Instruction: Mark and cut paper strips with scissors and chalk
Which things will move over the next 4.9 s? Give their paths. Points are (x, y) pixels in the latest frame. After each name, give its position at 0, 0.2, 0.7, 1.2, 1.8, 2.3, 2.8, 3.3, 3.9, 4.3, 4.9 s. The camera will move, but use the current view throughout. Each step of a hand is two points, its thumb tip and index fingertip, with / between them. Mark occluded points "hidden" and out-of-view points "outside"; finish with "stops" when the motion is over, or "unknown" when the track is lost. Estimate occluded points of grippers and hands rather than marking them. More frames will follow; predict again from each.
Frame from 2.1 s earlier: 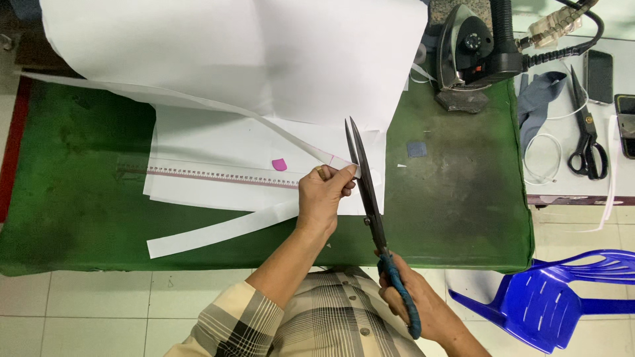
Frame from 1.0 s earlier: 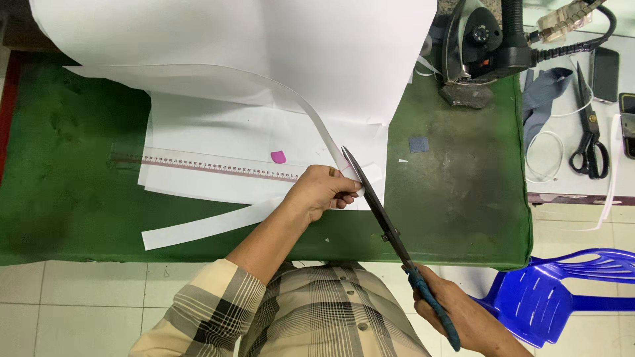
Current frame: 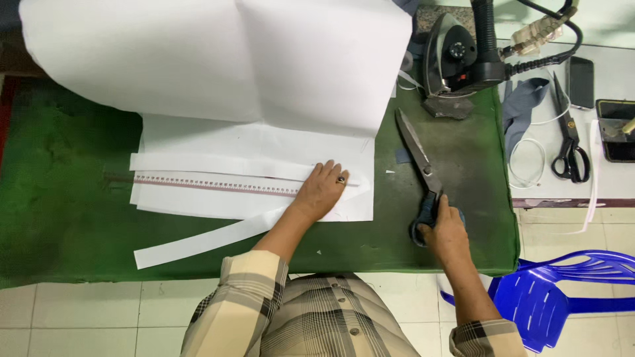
white paper strip with rounded end: (246, 166) (258, 179) (261, 211) (246, 231) (143, 271) (139, 250) (191, 244) (223, 213) (130, 215) outside outside
plain white paper strip: (253, 226) (253, 226) (253, 226) (253, 226) (214, 254) (197, 239) (211, 238) (234, 216) (142, 213) outside outside
clear ruler with red scale: (228, 183) (228, 183) (228, 183) (228, 183) (228, 183) (232, 186) (307, 166) (486, 214) (462, 192) (461, 183) (378, 207)
pink tailor's chalk: (268, 173) (268, 173) (268, 173) (268, 173) (259, 175) (262, 185) (322, 171) (505, 291) hidden hidden (448, 224)
left hand: (341, 181)/(345, 175) (346, 184)/(344, 187) (333, 215)/(338, 200) (230, 243)/(228, 237) (235, 251)/(240, 247) (206, 233)/(219, 235) (230, 232)/(229, 229) (228, 222)/(241, 222) (128, 235)/(137, 227) outside/(21, 229) (34, 181)/(38, 175)
right hand: (423, 226)/(445, 198) (416, 220)/(435, 194) (374, 209)/(375, 203) (348, 206)/(354, 203) (263, 194)/(267, 168) (268, 200)/(271, 179) (325, 172)/(334, 172) (504, 275)/(499, 287) (467, 220)/(479, 219) (475, 215)/(488, 221) (282, 211)/(293, 195)

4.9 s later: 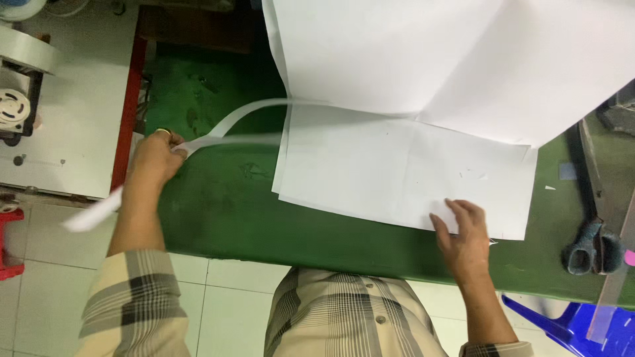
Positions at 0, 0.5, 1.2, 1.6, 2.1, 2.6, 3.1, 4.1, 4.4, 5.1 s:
white paper strip with rounded end: (179, 152) (240, 160) (240, 160) (240, 160) (240, 160) (240, 160) (240, 160) (291, 184) (444, 159) (361, 244)
plain white paper strip: (203, 141) (225, 165) (225, 165) (225, 165) (225, 165) (225, 165) (225, 165) (270, 184) (474, 163) (436, 163)
large folded white paper sheet: (417, 112) (416, 112) (411, 109) (416, 105) (439, 126) stops
left hand: (183, 155)/(184, 148) (260, 177)/(255, 173) (302, 186)/(279, 179) (287, 169)/(277, 170) (322, 207)/(310, 217) (319, 211)/(308, 215) (315, 214)/(309, 216) (320, 187)/(315, 179) (479, 163)/(473, 165) (380, 225)/(372, 213)
right hand: (433, 218)/(449, 202) (476, 220)/(516, 206) (501, 216)/(522, 221) (504, 220)/(511, 233) (540, 221)/(566, 221) (366, 222)/(369, 192) (368, 227)/(362, 200) (374, 223)/(361, 203) (379, 224)/(376, 216) (373, 233)/(374, 205)

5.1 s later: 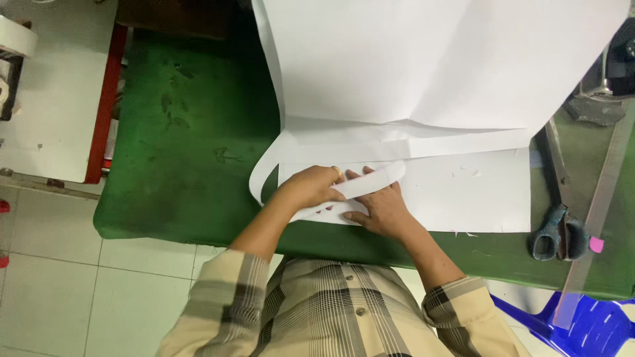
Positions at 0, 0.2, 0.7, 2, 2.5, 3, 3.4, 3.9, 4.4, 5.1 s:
white paper strip with rounded end: (298, 206) (310, 212) (412, 198) (405, 217) (405, 218) (405, 216) (408, 219) (413, 220) (404, 220) (404, 220)
pink tailor's chalk: (596, 244) (596, 244) (596, 244) (596, 244) (596, 244) (596, 244) (596, 244) (596, 244) (590, 242) (352, 206)
left hand: (345, 206)/(339, 196) (341, 199)/(334, 194) (335, 202)/(329, 197) (297, 199)/(292, 200) (298, 202)/(295, 200) (299, 202)/(297, 199) (302, 202)/(300, 200) (344, 219)/(313, 205) (349, 220)/(302, 204) (353, 221)/(306, 203)
right hand: (344, 218)/(346, 191) (342, 217)/(346, 194) (466, 195)/(467, 206) (341, 217)/(354, 209) (343, 219)/(355, 211) (346, 212)/(360, 209) (347, 212)/(363, 204) (355, 215)/(371, 197) (597, 242)/(612, 241) (360, 211)/(359, 205)

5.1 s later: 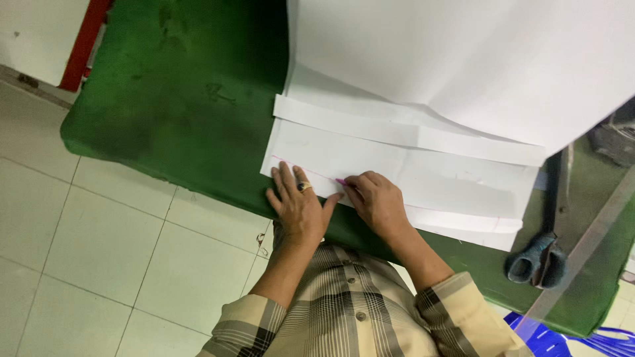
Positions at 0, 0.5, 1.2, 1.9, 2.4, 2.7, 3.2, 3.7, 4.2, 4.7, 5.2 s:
pink tailor's chalk: (342, 181) (337, 177) (271, 151) (376, 185) (352, 208) (362, 197) (346, 218) (348, 213) (348, 213) (305, 199) (252, 177)
left hand: (339, 198)/(295, 167) (337, 198)/(296, 166) (336, 192)/(300, 168) (340, 197)/(295, 167) (307, 185)/(299, 173) (311, 185)/(316, 185) (320, 189)/(331, 195) (331, 191)/(338, 190) (324, 186)/(334, 192) (325, 188)/(338, 200) (330, 187)/(341, 196)
right hand: (349, 189)/(349, 182) (343, 184)/(343, 179) (276, 156)/(276, 150) (380, 194)/(379, 191) (355, 216)/(359, 210) (359, 204)/(364, 202) (344, 219)/(354, 225) (343, 215)/(354, 218) (342, 214)/(353, 217) (300, 197)/(309, 201) (248, 180)/(257, 175)

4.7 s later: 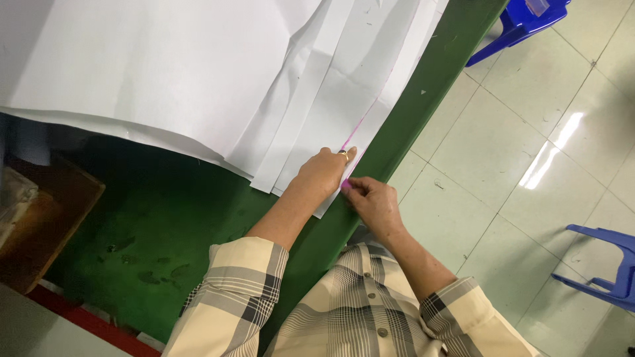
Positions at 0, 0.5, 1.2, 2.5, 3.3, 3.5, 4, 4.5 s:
large blue-handled scissors: outside outside outside outside outside outside (470, 156) (468, 172)
white paper strip with rounded end: (385, 102) (385, 102) (385, 102) outside outside stops
pink tailor's chalk: (345, 185) (314, 232) (407, 13) outside stops
left hand: (341, 164)/(354, 154) (342, 159)/(351, 150) (349, 158)/(340, 164) (336, 152)/(333, 154) (329, 171)/(326, 147) (329, 168)/(326, 142) (347, 161)/(328, 149) (341, 160)/(324, 146)
right hand: (343, 190)/(347, 182) (316, 237)/(313, 227) (403, 21)/(404, 5) outside outside (522, 35)/(534, 43) (515, 191)/(492, 185) (508, 203)/(482, 198)

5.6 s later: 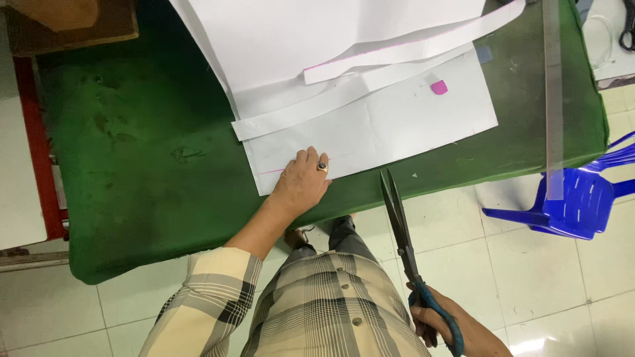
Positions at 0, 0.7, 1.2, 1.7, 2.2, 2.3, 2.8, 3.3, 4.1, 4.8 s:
large blue-handled scissors: (407, 253) (390, 254) (370, 233) (370, 232) (415, 186) (417, 170) (408, 139) (406, 141) (390, 146) (365, 151)
left hand: (329, 180)/(321, 158) (323, 176)/(319, 161) (321, 175)/(314, 158) (316, 174)/(314, 156) (309, 180)/(308, 177) (311, 179)/(306, 175) (317, 182)/(310, 177) (317, 178)/(309, 178) (303, 181)/(294, 180) (292, 185)/(293, 185)
right hand: (412, 308)/(403, 300) (398, 305)/(388, 296) (376, 284)/(381, 286) (384, 282)/(377, 276) (467, 211)/(457, 215) (473, 184)/(449, 190) (465, 139)/(453, 139) (465, 137)/(465, 140) (452, 144)/(444, 142) (423, 152)/(421, 148)

